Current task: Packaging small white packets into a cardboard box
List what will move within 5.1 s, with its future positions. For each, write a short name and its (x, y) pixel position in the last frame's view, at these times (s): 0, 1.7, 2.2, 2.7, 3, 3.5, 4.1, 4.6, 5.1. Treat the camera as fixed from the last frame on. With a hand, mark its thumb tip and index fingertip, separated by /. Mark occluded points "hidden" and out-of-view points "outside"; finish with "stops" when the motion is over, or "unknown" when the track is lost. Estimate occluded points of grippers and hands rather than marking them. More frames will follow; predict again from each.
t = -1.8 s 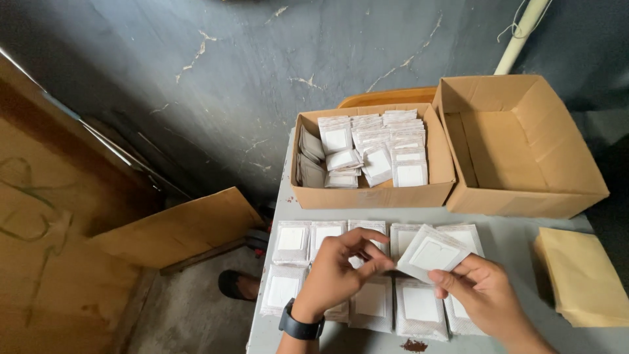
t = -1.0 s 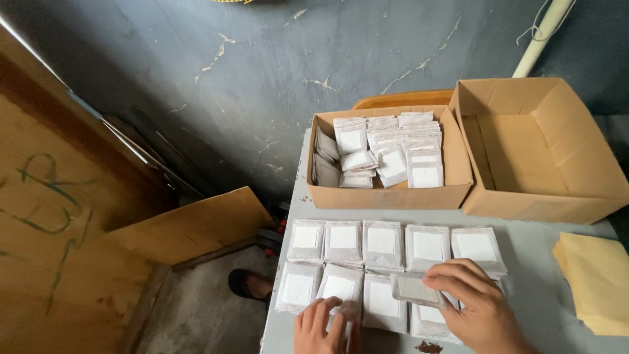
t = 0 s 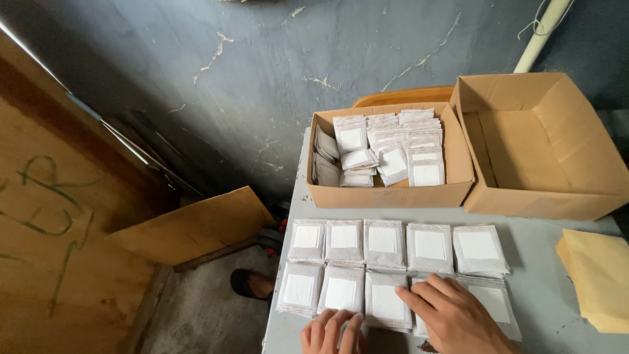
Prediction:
small white packet: (358, 158) (366, 158) (402, 140) (459, 278) (475, 267) (463, 235) (457, 246) (458, 250) (457, 233)
right hand: (431, 308)/(400, 291) (392, 157)/(389, 159) (420, 122)/(418, 125) (456, 247)/(453, 253) (495, 245)/(480, 237) (465, 257)/(467, 272) (462, 262)/(450, 265) (463, 265)/(458, 275) (463, 260)/(459, 274)

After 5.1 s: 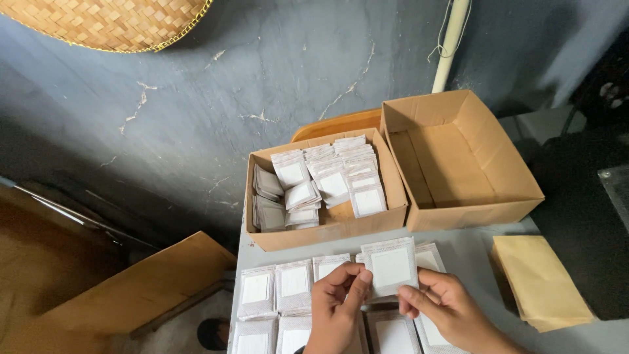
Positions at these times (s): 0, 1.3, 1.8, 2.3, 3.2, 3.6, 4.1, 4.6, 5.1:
small white packet: (390, 266) (396, 284) (391, 319) (394, 321) (397, 309) (398, 304) (396, 293) (389, 290) (392, 282)
left hand: (367, 275)/(371, 280) (374, 278)/(374, 286) (396, 295)/(395, 291) (388, 289)/(390, 293) (172, 270)/(188, 288) (180, 292)/(172, 282) (313, 263)/(315, 263) (368, 281)/(366, 290) (387, 304)/(379, 283)
right hand: (403, 291)/(404, 305) (415, 277)/(421, 290) (401, 304)/(417, 314) (401, 305)/(417, 316) (408, 296)/(425, 310) (411, 291)/(429, 305) (413, 282)/(415, 291) (400, 302)/(403, 301) (401, 298)/(408, 303)

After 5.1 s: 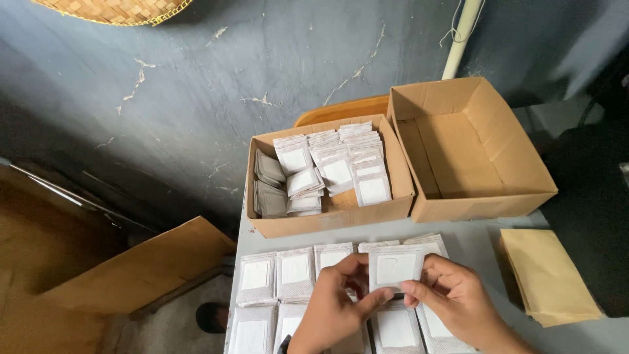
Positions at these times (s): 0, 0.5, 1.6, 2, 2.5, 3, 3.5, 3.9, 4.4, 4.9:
small white packet: (396, 269) (379, 252) (405, 276) (401, 285) (406, 283) (408, 275) (391, 292) (401, 330) (393, 336) (393, 326)
left hand: (391, 291)/(384, 270) (376, 273)/(371, 263) (376, 273)/(374, 281) (392, 285)/(384, 293) (382, 279)/(378, 283) (390, 290)/(384, 288) (344, 255)/(345, 260) (333, 255)/(333, 259) (332, 253)/(334, 257) (315, 243)/(325, 242)
right hand: (404, 286)/(411, 291) (413, 278)/(409, 293) (414, 283)/(400, 268) (407, 285)/(400, 289) (410, 284)/(398, 282) (416, 276)/(410, 278) (419, 294)/(399, 282) (444, 333)/(408, 324) outside/(399, 335) outside/(394, 323)

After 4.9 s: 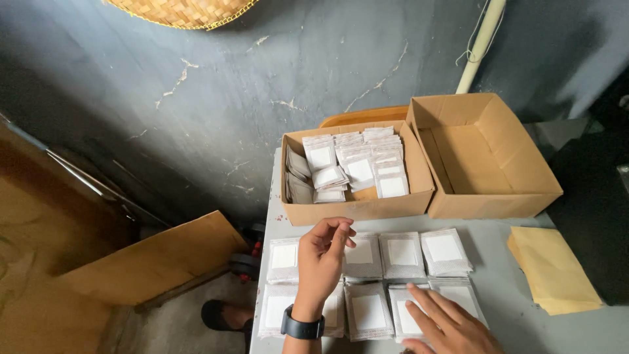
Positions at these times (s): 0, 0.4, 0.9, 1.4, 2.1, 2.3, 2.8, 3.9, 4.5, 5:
small white packet: (328, 177) (328, 177) (325, 177) (324, 172) (364, 214) (383, 221) (403, 236) (390, 233) (371, 234) (391, 231)
left hand: (345, 224)/(352, 225) (297, 243)/(306, 220) (294, 227)/(300, 218) (295, 227)/(303, 219) (351, 239)/(347, 218) (365, 243)/(365, 238) (376, 246)/(375, 252) (364, 237)/(366, 237) (343, 227)/(345, 225) (357, 233)/(373, 234)
right hand: (402, 339)/(410, 304) (393, 200)/(372, 196) (337, 182)/(333, 177) (334, 165)/(335, 172) (384, 192)/(380, 195) (404, 201)/(400, 205) (398, 219)/(404, 229) (394, 219)/(398, 229) (400, 223)/(393, 219) (404, 223)/(398, 216)

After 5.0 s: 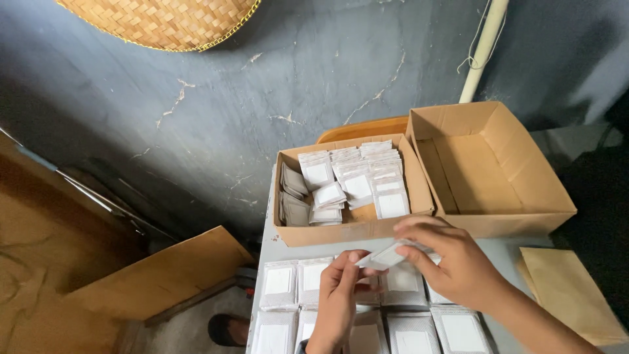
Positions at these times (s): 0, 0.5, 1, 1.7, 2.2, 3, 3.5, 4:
small white packet: (389, 256) (398, 259) (395, 259) (391, 259) (396, 293) (403, 294) (406, 288) (402, 263)
left hand: (355, 256)/(372, 256) (370, 266)/(368, 268) (388, 281)/(386, 281) (373, 269)/(373, 279) (381, 275)/(378, 274) (381, 275)/(379, 283) (370, 272)/(371, 282) (398, 291)/(387, 295)
right hand: (402, 248)/(396, 239) (405, 245)/(405, 255) (401, 244)/(400, 253) (406, 241)/(409, 267) (390, 274)/(401, 285) (390, 271)/(410, 285) (397, 263)/(410, 277) (407, 239)/(414, 258)

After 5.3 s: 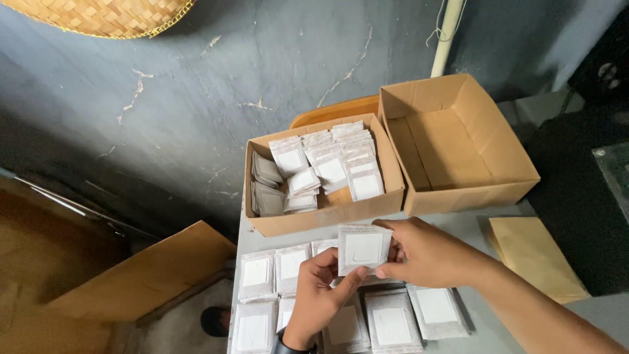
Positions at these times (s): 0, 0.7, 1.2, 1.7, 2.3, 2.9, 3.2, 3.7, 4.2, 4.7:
small white packet: (363, 250) (373, 255) (374, 262) (370, 261) (429, 299) (437, 310) (436, 317) stops
left hand: (365, 270)/(363, 264) (370, 276)/(370, 270) (363, 271)/(358, 284) (370, 275)/(363, 287) (333, 252)/(340, 260) (331, 252)/(337, 259) (329, 251)/(336, 259) (269, 269)/(270, 241) (257, 260)/(252, 241) (270, 256)/(278, 247)
right hand: (377, 273)/(360, 252) (386, 256)/(386, 258) (379, 264)/(393, 266) (373, 268)/(371, 263) (465, 310)/(436, 291) (486, 337)/(445, 309) (444, 353)/(438, 314) (491, 320)/(465, 334) (387, 212)/(374, 208) (368, 198)/(358, 170)

